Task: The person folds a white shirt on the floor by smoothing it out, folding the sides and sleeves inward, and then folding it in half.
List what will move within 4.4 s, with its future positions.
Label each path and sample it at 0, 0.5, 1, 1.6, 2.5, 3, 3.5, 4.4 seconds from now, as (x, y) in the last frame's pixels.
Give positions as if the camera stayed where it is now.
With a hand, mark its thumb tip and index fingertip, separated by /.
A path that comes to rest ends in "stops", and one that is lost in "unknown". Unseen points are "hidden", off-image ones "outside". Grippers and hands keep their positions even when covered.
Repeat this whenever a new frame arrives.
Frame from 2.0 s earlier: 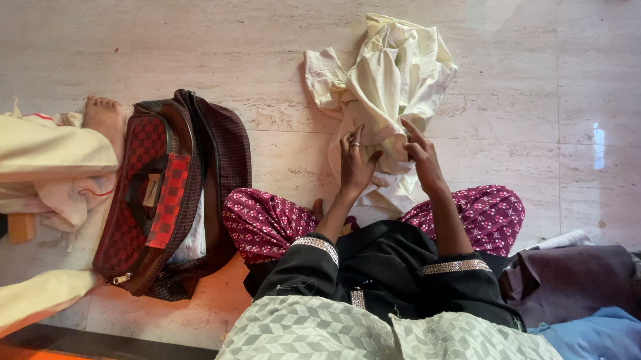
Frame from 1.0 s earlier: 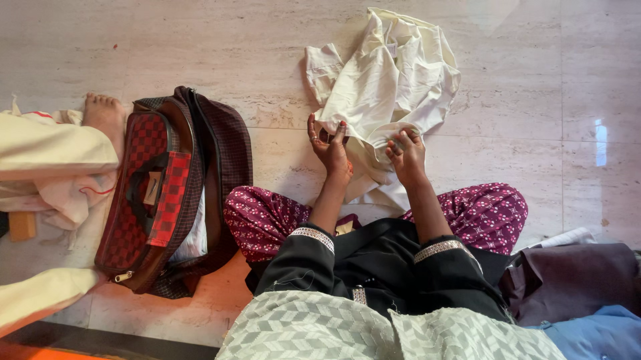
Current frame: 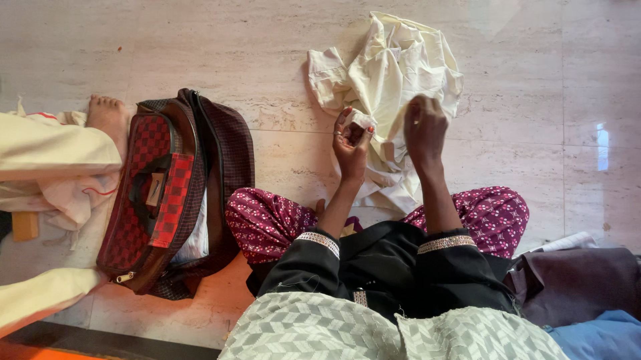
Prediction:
white long-sleeved shirt: (388, 95) (387, 92) (387, 93) (389, 93) (386, 109) (392, 103) (399, 90) (373, 105)
left hand: (369, 130)/(350, 108) (378, 122)/(359, 97) (380, 130)/(353, 95) (380, 133)/(358, 92) (378, 157)/(365, 134) (365, 216)/(353, 171) (357, 121)/(339, 97) (339, 86)/(326, 49)
right hand: (412, 109)/(412, 107) (388, 119)/(385, 118) (387, 127)/(383, 122) (386, 135)/(388, 127) (422, 51)/(418, 40) (394, 203)/(401, 173) (423, 108)/(424, 87) (399, 121)/(402, 116)

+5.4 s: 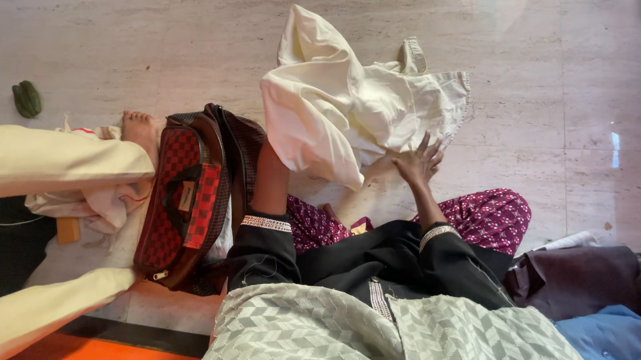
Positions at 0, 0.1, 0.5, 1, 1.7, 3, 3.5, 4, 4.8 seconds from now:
white long-sleeved shirt: (361, 105) (348, 105) (357, 116) (371, 9) (401, 95) (395, 104) (398, 116) (398, 144) (390, 188)
left hand: (297, 96)/(294, 79) (276, 93)/(274, 79) (294, 107)/(288, 98) (251, 44)/(238, 29) (317, 176)/(300, 148) (328, 144)/(301, 124) (321, 156)/(290, 135) (306, 139)/(295, 110) (332, 166)/(341, 163)
right hand: (391, 162)/(432, 134) (409, 162)/(435, 136) (476, 100)/(461, 99) outside (512, 155)/(519, 140) (422, 129)/(435, 110) (470, 119)/(495, 109) (447, 145)/(445, 141) (466, 188)/(458, 177)

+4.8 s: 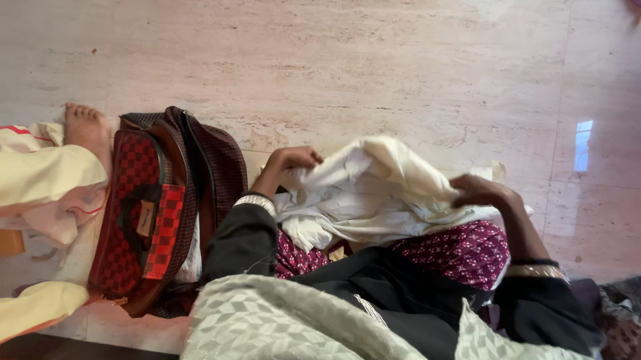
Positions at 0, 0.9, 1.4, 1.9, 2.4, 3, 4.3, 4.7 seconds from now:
white long-sleeved shirt: (376, 192) (376, 166) (380, 176) (408, 38) (412, 121) (409, 139) (383, 121) (395, 121)
left hand: (315, 168)/(325, 163) (292, 76)/(295, 65) (299, 205)/(291, 175) (285, 27)/outside (286, 192)/(301, 181) (341, 166)/(324, 133) (300, 184)/(283, 136) (329, 164)/(300, 121)
right hand: (455, 205)/(447, 190) (464, 196)/(472, 188) (421, 222)/(430, 180) (520, 58)/(556, 40) (498, 176)/(492, 166) (389, 186)/(407, 150) (464, 134)/(480, 112) (440, 123)/(466, 105)

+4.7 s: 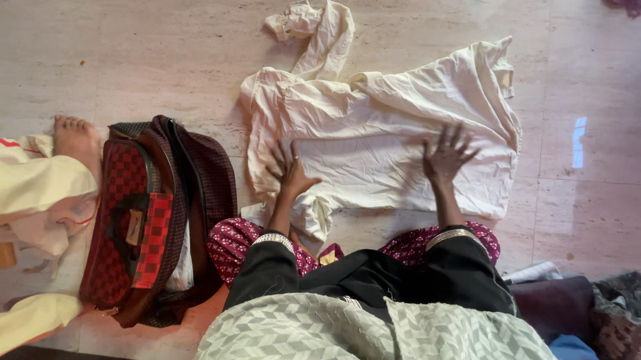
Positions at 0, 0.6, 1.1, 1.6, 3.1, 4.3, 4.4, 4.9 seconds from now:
white long-sleeved shirt: (383, 138) (374, 118) (383, 133) (381, 137) (383, 141) (375, 129) (378, 130) (383, 123)
left hand: (321, 181)/(292, 141) (319, 135)/(287, 97) (312, 157)/(292, 120) (310, 173)/(288, 153) (314, 227)/(300, 180) (286, 188)/(286, 183) (290, 189)/(288, 188) (284, 149)/(283, 145)
right hand: (426, 139)/(449, 121) (420, 115)/(441, 101) (487, 161)/(511, 154) (441, 152)/(460, 131) (426, 206)/(442, 176) (458, 190)/(450, 181) (465, 190)/(454, 181) (496, 171)/(496, 159)

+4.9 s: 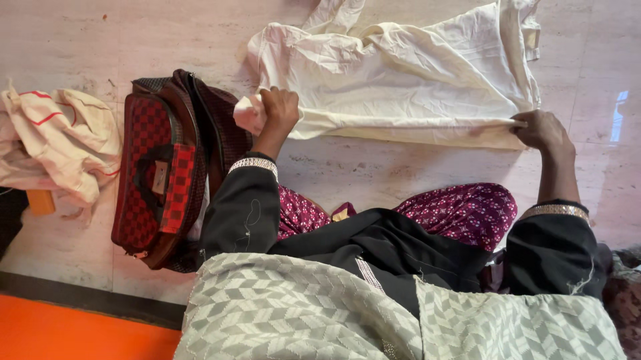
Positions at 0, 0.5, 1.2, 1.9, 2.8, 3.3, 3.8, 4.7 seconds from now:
white long-sleeved shirt: (396, 82) (405, 72) (403, 90) (400, 104) (391, 118) (402, 112) (404, 110) (403, 104)
left hand: (293, 106)/(292, 103) (285, 98)/(258, 76) (276, 124)/(270, 119) (288, 113)/(262, 78) (238, 48)/(237, 27) (356, 142)/(360, 125) (274, 130)/(291, 131) (272, 129)/(286, 135)
right hand: (513, 132)/(513, 121) (448, 119)/(469, 93) (437, 137)/(471, 103) (432, 148)/(467, 112) (430, 118)/(456, 94) (395, 104)/(384, 96) (493, 115)/(468, 105) (547, 36)/(529, 18)

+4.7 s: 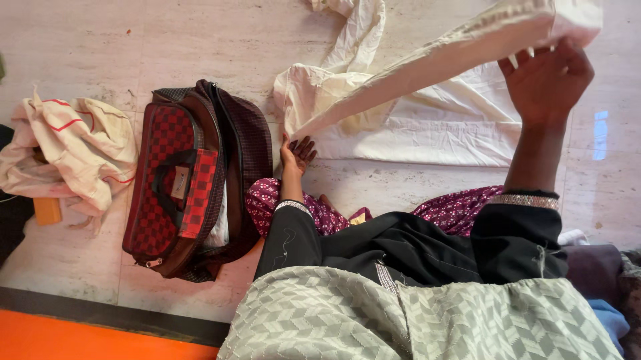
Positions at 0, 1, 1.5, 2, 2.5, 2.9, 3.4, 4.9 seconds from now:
white long-sleeved shirt: (421, 110) (410, 115) (412, 114) (418, 116) (420, 118) (415, 123) (415, 123) (411, 101)
left hand: (284, 134)/(297, 139) (298, 147)/(292, 139) (299, 140)/(294, 137) (333, 139)/(320, 120) (331, 150)/(308, 126) (328, 156)/(306, 128) (321, 155)/(308, 141) outside
right hand: (571, 45)/(553, 27) (534, 142)/(523, 137) (516, 133)/(546, 123) (464, 132)/(484, 111) (469, 135)/(489, 118) (458, 125)/(493, 105) (400, 149)/(416, 124) (396, 160)/(408, 141)

